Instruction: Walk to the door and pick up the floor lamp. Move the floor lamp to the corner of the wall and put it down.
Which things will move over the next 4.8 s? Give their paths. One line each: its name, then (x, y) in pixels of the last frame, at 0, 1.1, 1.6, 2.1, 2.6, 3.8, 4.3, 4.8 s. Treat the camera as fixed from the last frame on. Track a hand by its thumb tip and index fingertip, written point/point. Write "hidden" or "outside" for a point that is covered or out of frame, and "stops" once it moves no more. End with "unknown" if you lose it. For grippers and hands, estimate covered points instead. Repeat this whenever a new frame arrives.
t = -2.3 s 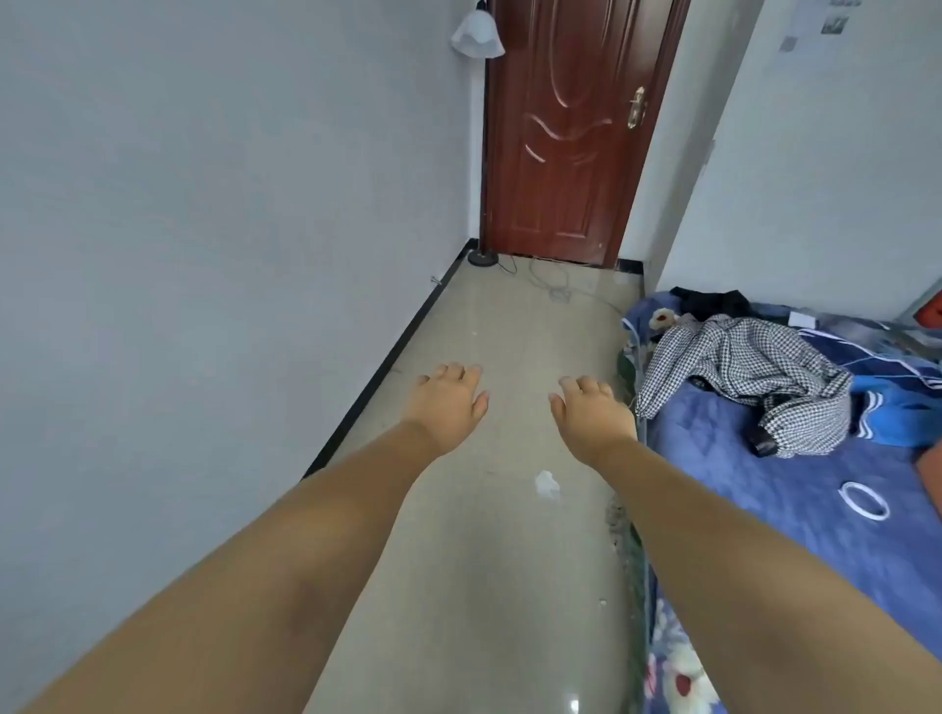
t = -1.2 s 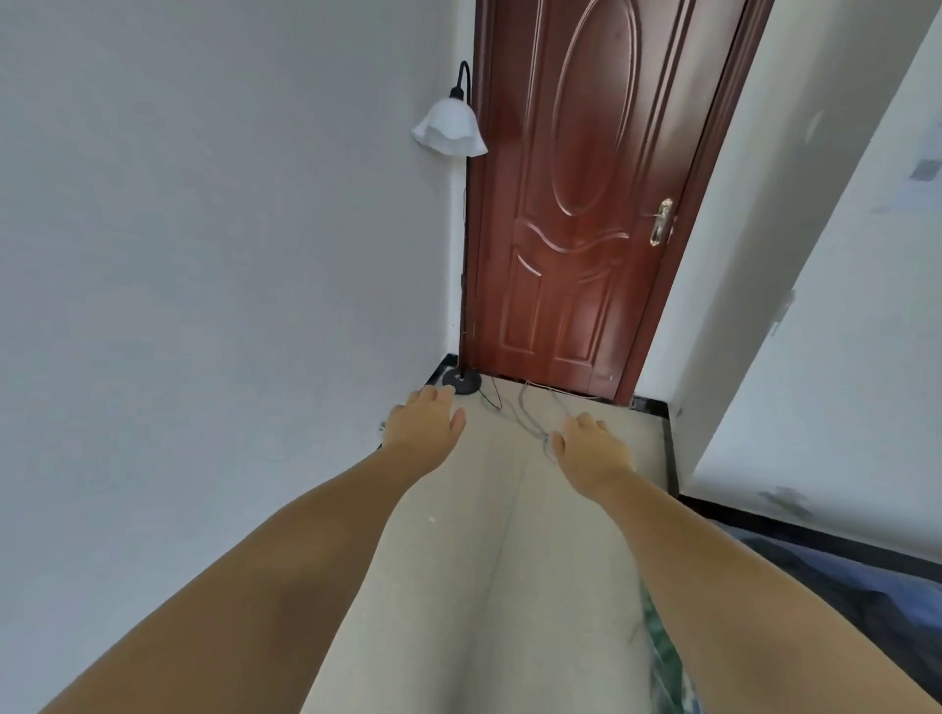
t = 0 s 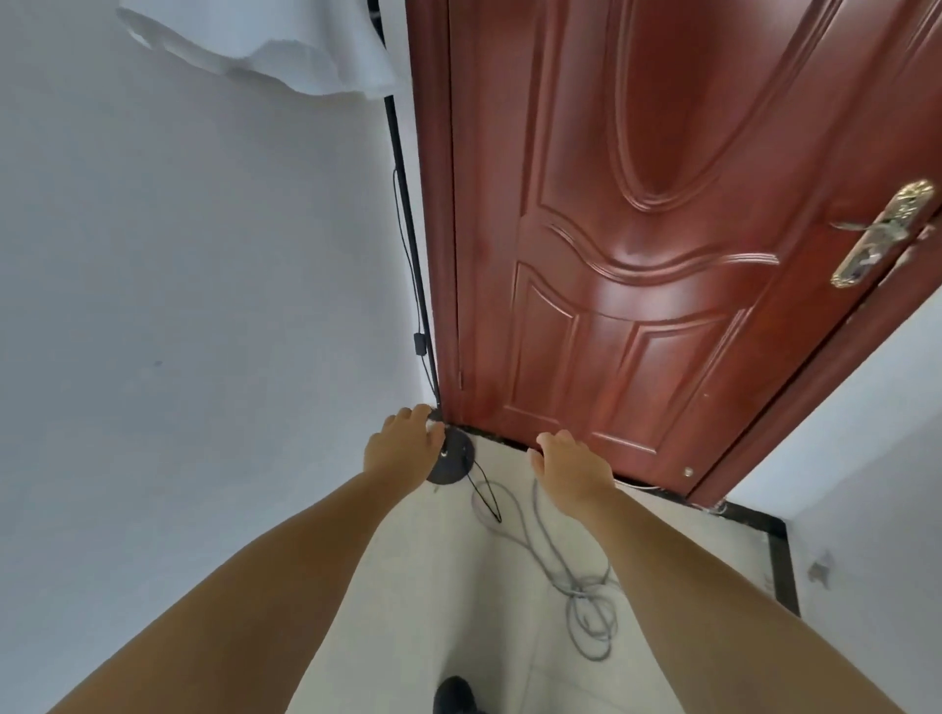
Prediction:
black floor lamp with white shade: (411, 243) (423, 320) (414, 329) (383, 316) (265, 375) hidden hidden hidden
black lamp cord with switch and plug: (422, 353) (434, 338) (427, 355) (412, 345) (333, 404) hidden hidden hidden
left hand: (436, 419)/(428, 409) (432, 331)/(435, 335) (431, 336)/(432, 339) (405, 322)/(406, 323) (300, 370)/(312, 367) unknown
right hand: (535, 443)/(543, 444) (443, 433)/(446, 430) (426, 385)/(437, 389) (410, 386)/(416, 394) (346, 468)/(354, 474) unknown

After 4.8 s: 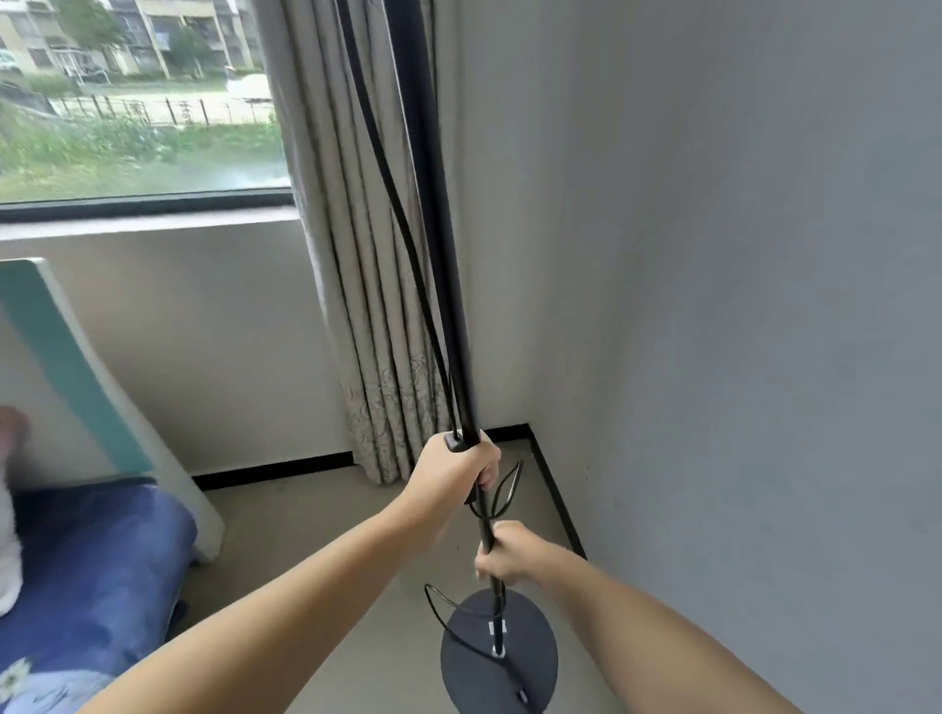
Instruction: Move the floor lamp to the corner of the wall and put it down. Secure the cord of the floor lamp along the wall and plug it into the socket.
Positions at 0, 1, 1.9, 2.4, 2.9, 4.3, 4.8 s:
black floor lamp with white shade: (464, 412) (517, 334) (518, 400) stops
black lamp cord with switch and plug: (493, 512) (522, 362) (530, 383) (563, 399) (574, 403) (585, 422) (591, 424)
left hand: (493, 452)/(480, 470) (515, 337)/(508, 338) (517, 348)/(513, 345) (558, 387)/(558, 390) (574, 397)/(573, 402) (593, 437)/(588, 448) (607, 437)/(606, 445)
right hand: (484, 567)/(481, 572) (496, 398)/(499, 397) (528, 407)/(525, 410) (573, 415)/(567, 419) (578, 403)/(579, 413) (606, 452)/(602, 460) (619, 448)/(619, 458)

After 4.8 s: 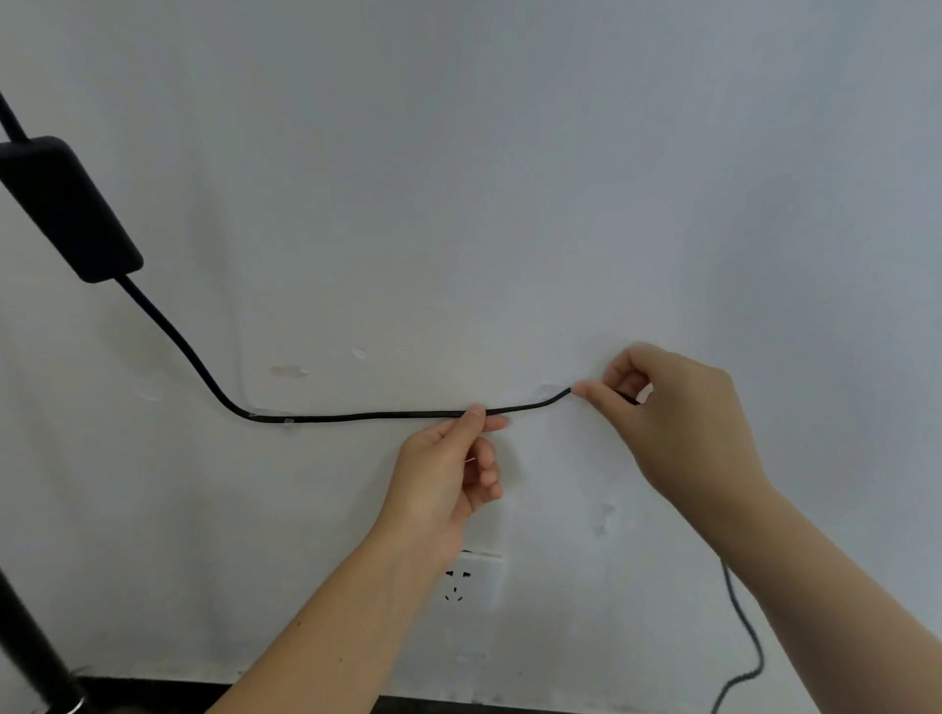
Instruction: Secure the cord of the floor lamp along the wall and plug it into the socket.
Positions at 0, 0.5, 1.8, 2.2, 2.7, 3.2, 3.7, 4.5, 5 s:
black lamp cord with switch and plug: (412, 415) (418, 423) (506, 388) (488, 383) (500, 372) (515, 358) (527, 353) stops
left hand: (481, 406)/(507, 422) (482, 412)/(509, 421) (604, 469)/(597, 510) (501, 565)/(500, 614) outside (452, 690)/outside (448, 672)/(437, 708) (450, 664)/(442, 700) (440, 664)/(445, 675)
right hand: (575, 379)/(607, 397) (583, 382)/(609, 406) (614, 575)/(593, 607) (554, 594)/(538, 627) (566, 619)/(557, 633) (502, 659)/(502, 678) (518, 661)/(515, 682) (528, 646)/(522, 662) (574, 668)/(566, 688)

